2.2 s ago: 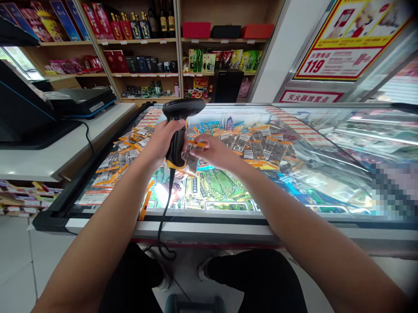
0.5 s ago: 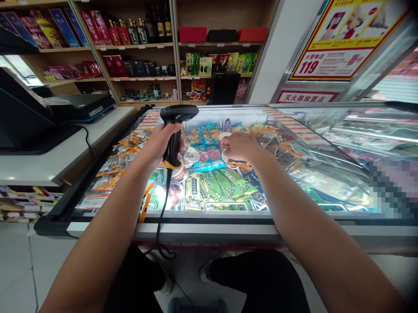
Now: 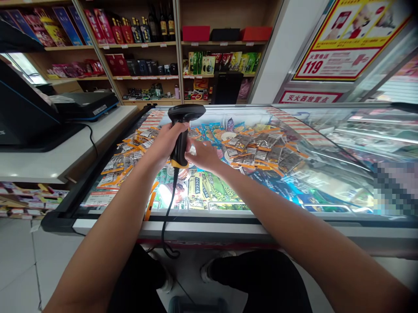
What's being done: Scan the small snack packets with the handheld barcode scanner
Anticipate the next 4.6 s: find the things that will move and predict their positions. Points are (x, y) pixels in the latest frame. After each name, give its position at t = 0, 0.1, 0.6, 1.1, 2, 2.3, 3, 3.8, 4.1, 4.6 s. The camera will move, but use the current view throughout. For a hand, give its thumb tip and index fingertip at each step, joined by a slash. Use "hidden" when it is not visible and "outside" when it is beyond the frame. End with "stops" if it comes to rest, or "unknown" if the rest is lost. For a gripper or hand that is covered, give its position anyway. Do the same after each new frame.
black handheld barcode scanner: (183, 130) (184, 130) (191, 133) (181, 149) (181, 151) (181, 150) (169, 135) (182, 150) (182, 150) (179, 145)
orange-edged clear snack packet: (191, 150) (193, 148) (211, 139) (217, 128) (221, 131) (222, 130) hidden hidden hidden hidden
orange-edged clear snack packet: hidden hidden hidden hidden hidden hidden (184, 144) (215, 131) (216, 131) (222, 137)
left hand: (190, 125)/(186, 137) (191, 126)/(188, 137) (202, 131)/(195, 139) (187, 155)/(179, 163) (187, 155)/(177, 169) (186, 154)/(177, 167) (174, 135)/(172, 139) (185, 160)/(177, 164) (185, 160)/(176, 164) (182, 154)/(176, 158)
right hand: (183, 153)/(187, 142) (183, 152)/(188, 144) (215, 137)/(214, 127) (220, 131)/(221, 118) (222, 131)/(224, 119) (224, 129)/(226, 117) (183, 155)/(184, 142) (216, 131)/(216, 123) (218, 131)/(216, 122) (220, 136)/(226, 122)

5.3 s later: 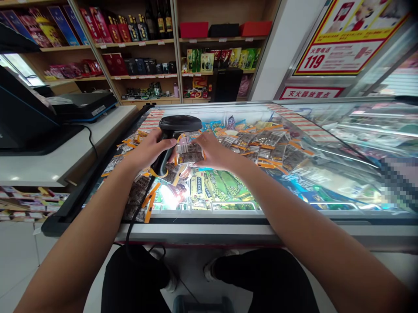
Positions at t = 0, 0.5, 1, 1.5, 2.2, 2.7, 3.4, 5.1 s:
black handheld barcode scanner: (173, 136) (184, 151) (179, 144) (178, 144) (165, 132) (163, 129) (169, 135) hidden
orange-edged clear snack packet: (188, 150) (197, 156) (193, 154) (201, 147) (248, 135) hidden hidden hidden
orange-edged clear snack packet: hidden hidden hidden hidden hidden (188, 135) (200, 129) (216, 135)
left hand: (177, 142)/(173, 145) (184, 162)/(178, 159) (180, 156)/(172, 157) (178, 154)/(171, 159) (170, 136)/(167, 138) (169, 132)/(167, 135) (174, 138)/(171, 143) unknown
right hand: (195, 166)/(188, 144) (211, 155)/(200, 141) (197, 145)/(194, 136) (205, 135)/(204, 132) (249, 124)/(247, 124) (188, 127)/(198, 132) (201, 131)/(205, 117) (215, 136)/(216, 126)

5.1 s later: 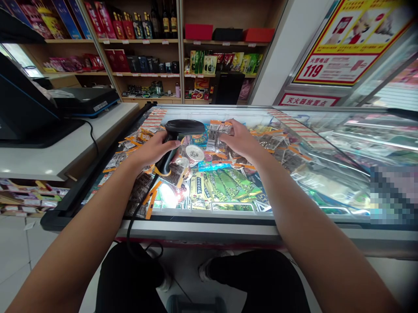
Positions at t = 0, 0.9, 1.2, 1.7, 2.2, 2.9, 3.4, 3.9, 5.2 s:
black handheld barcode scanner: hidden (174, 133) (175, 135) (180, 141) (167, 126) (166, 124) (182, 143) (179, 141) (153, 117)
orange-edged clear snack packet: hidden (181, 157) (202, 144) (209, 143) (224, 149) hidden hidden hidden hidden
orange-edged clear snack packet: hidden hidden hidden hidden hidden (181, 146) (212, 122) (216, 126) hidden
right hand: (219, 137)/(219, 128) (183, 168)/(184, 158) (207, 135)/(206, 133) (211, 133)/(209, 131) (215, 144)/(217, 143) (179, 148)/(179, 139) (216, 108)/(213, 109) (220, 113)/(222, 120) unknown

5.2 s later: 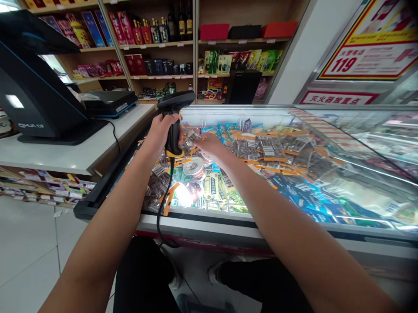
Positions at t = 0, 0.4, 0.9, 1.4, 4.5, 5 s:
black handheld barcode scanner: (174, 117) (190, 130) (192, 135) (189, 133) (193, 133) (174, 119)
left hand: (179, 117)/(178, 120) (195, 138)/(190, 141) (198, 140)/(194, 144) (195, 136)/(191, 141) (197, 143)/(191, 146) (181, 116)/(179, 123)

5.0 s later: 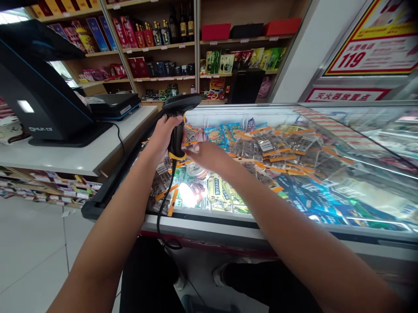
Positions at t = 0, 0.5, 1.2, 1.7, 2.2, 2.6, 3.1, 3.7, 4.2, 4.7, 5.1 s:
black handheld barcode scanner: (178, 120) (179, 121) (195, 133) (201, 136) (200, 137) (181, 122) (171, 116) (177, 119) (199, 146) (202, 149) (184, 126)
orange-edged clear snack packet: (190, 150) (190, 151) (221, 139) (229, 139) (229, 141) (238, 157) (211, 188) stops
orange-edged clear snack packet: hidden hidden hidden hidden hidden hidden (191, 136) (213, 135) (235, 134) (240, 130) (239, 163)
left hand: (184, 117)/(182, 124) (184, 118)/(184, 124) (201, 141)/(195, 145) (204, 146)/(197, 151) (203, 146)/(196, 152) (186, 122)/(184, 125) (177, 111)/(177, 118) (182, 116)/(182, 123) (203, 153)/(197, 159) (204, 157)/(195, 164) (187, 130)/(190, 132)
right hand: (184, 153)/(194, 157) (182, 160)/(187, 152) (223, 118)/(222, 120) (225, 120)/(225, 124) (226, 119)/(225, 123) (224, 141)/(234, 140) (194, 145)/(191, 130) (226, 125)/(218, 129) (239, 132)/(242, 130) (243, 121)/(252, 123) (223, 149)/(227, 155)

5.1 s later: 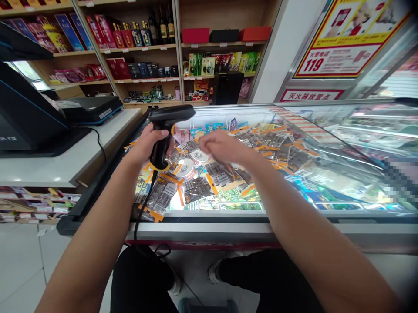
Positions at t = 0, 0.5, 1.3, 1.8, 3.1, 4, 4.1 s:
black handheld barcode scanner: (165, 130) (161, 128) (167, 131) (171, 134) (156, 121) (168, 131) (175, 136)
orange-edged clear snack packet: (197, 189) (205, 189) hidden hidden hidden hidden hidden
orange-edged clear snack packet: hidden hidden hidden hidden hidden (200, 151) (208, 144)
left hand: (168, 133)/(172, 135) (166, 131)/(169, 132) (172, 134)/(171, 138) (176, 138)/(175, 139) (160, 120)/(167, 128) (173, 136)/(174, 135) (179, 142)/(178, 142)
right hand: (205, 150)/(209, 155) (199, 200)/(204, 185) (187, 146)/(195, 140) (191, 149)/(194, 131) unknown

